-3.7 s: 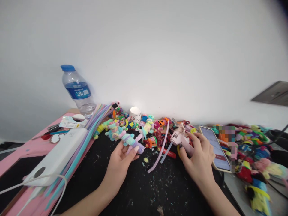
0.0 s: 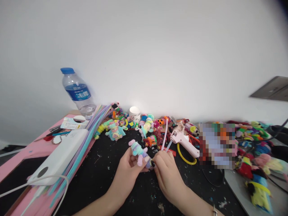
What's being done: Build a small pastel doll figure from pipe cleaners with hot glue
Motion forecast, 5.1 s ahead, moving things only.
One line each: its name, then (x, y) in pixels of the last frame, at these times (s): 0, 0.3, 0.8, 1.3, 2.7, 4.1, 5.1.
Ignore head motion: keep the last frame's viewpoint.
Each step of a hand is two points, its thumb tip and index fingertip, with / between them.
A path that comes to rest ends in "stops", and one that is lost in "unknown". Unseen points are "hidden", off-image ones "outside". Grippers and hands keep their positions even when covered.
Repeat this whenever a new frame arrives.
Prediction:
pastel pipe-cleaner doll with purple body: (140, 154) (141, 154) (141, 151) (140, 154) (144, 152) (147, 160) (146, 155)
left hand: (148, 156)/(145, 151) (148, 156)/(145, 152) (147, 154)/(145, 149) (148, 157)/(146, 154) (150, 157)/(152, 147) (152, 166)/(157, 162) (152, 162)/(154, 153)
right hand: (157, 162)/(154, 170) (156, 163)/(154, 171) (160, 159)/(157, 167) (155, 162)/(155, 170) (152, 166)/(156, 165) (150, 172)/(158, 174) (153, 165)/(160, 171)

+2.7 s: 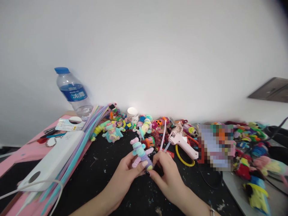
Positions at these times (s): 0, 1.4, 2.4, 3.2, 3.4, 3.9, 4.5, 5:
pastel pipe-cleaner doll with purple body: (142, 154) (145, 163) (143, 157) (143, 157) (142, 153) (136, 146) (134, 147) (137, 148)
small yellow-green pipe-cleaner coil: (149, 168) hidden hidden hidden hidden (141, 159) hidden hidden
left hand: (147, 160)/(149, 150) (149, 170)/(154, 165) (150, 165)/(151, 156) (149, 166)/(151, 154) (149, 162)/(150, 151) (140, 152)/(141, 143) (145, 156)/(142, 147) (146, 159)/(144, 151)
right hand: (150, 169)/(154, 168) (147, 175)/(156, 178) (151, 168)/(157, 174) (151, 169)/(157, 176) (151, 169)/(156, 175) (163, 158)/(165, 169) (164, 156)/(166, 170) (164, 156)/(166, 170)

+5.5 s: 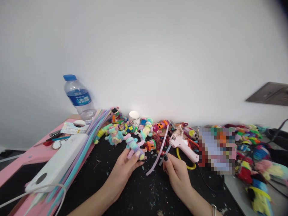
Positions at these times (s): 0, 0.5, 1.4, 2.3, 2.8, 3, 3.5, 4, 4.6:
pastel pipe-cleaner doll with purple body: (135, 147) (135, 150) (127, 140) (133, 146) (135, 150) (138, 155) (141, 157) (142, 158) (143, 162)
small yellow-green pipe-cleaner coil: (142, 157) (139, 155) (134, 152) (133, 160) (134, 165) (137, 171) (142, 171) (148, 170) (144, 178)
short light-blue pipe-cleaner piece: (143, 137) (143, 137) (143, 137) (143, 137) (151, 128) (154, 138) (156, 152) (152, 158) (152, 158)
left hand: (141, 152)/(142, 148) (145, 157)/(143, 156) (133, 145)/(132, 141) (135, 147)/(135, 144) (137, 150)/(136, 141) (140, 155)/(139, 145) (141, 155)/(138, 147) (143, 155)/(140, 146) (145, 160)/(146, 149)
right hand: (165, 157)/(168, 172) (165, 158)/(167, 172) (176, 153)/(173, 154) (153, 139)/(150, 136) (154, 124)/(151, 125) (157, 133)/(155, 130) (164, 152)/(164, 158) (161, 161)/(162, 169) (161, 157)/(160, 161)

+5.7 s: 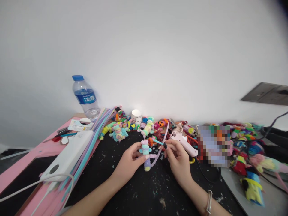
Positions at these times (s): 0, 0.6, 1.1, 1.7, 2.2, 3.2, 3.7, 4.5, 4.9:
pastel pipe-cleaner doll with purple body: (146, 155) (145, 154) (146, 155) (145, 150) (143, 147) (140, 145) stops
small yellow-green pipe-cleaner coil: (147, 169) (145, 168) (146, 168) (145, 163) (144, 160) hidden hidden hidden hidden
short light-blue pipe-cleaner piece: (158, 142) (161, 157) (155, 148) (153, 149) (152, 148) (150, 154) (151, 159) (150, 166) (150, 162)
left hand: (149, 155)/(148, 145) (147, 154)/(145, 145) (149, 158)/(147, 145) (147, 151)/(144, 139) (144, 146)/(140, 138) (144, 153)/(145, 146) (150, 157)/(149, 156) (150, 163)/(147, 168) (148, 156)/(147, 163)
right hand: (166, 147)/(165, 144) (166, 147)/(166, 157) (164, 150)/(162, 149) (162, 152)/(155, 151) (163, 152)/(157, 150) (160, 156)/(156, 155) (157, 159)/(154, 158) (153, 167)/(152, 173) (155, 164)/(153, 169)

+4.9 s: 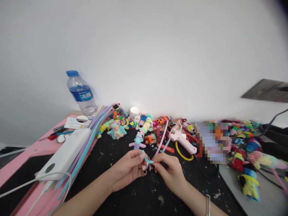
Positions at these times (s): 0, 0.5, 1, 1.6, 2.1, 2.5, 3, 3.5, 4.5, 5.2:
short light-blue pipe-cleaner piece: (148, 160) (149, 168) (152, 180) (153, 169) (153, 169) (153, 170) (151, 182) (152, 178) (152, 173) (151, 169)
left hand: (146, 154)/(145, 161) (148, 164)/(145, 167) (151, 182)/(149, 189) (153, 169)/(152, 173) (155, 174)/(153, 174) (151, 167)/(152, 175) (150, 179)/(150, 184) (153, 184)/(152, 180) (159, 181)/(150, 176) (153, 171)/(154, 171)
right hand: (153, 162)/(152, 167) (153, 167)/(151, 172) (153, 191)/(150, 181) (157, 167)/(157, 176) (154, 163)/(156, 175) (156, 174)/(151, 172) (154, 177)/(150, 181) (158, 171)/(155, 179) (157, 169)/(154, 180) (153, 161)/(157, 172)

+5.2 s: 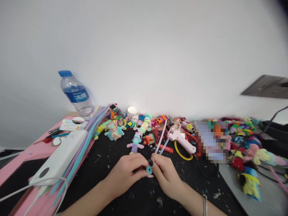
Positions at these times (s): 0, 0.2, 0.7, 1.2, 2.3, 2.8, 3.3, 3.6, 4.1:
short light-blue pipe-cleaner piece: (149, 170) (148, 172) (149, 174) (149, 174) (148, 163) (149, 167) (146, 159) stops
left hand: (151, 172)/(151, 172) (147, 172)/(151, 174) (149, 174)/(143, 180) (150, 173)/(145, 181) (148, 164)/(149, 169) (152, 166)/(149, 173) (149, 160)/(147, 168) stops
right hand: (151, 162)/(155, 173) (150, 164)/(156, 173) (148, 165)/(156, 174) (148, 165)/(155, 174) (151, 160)/(154, 172) (150, 160)/(153, 174) (150, 161)/(150, 166) (150, 161)/(150, 167) (150, 161)/(151, 169)

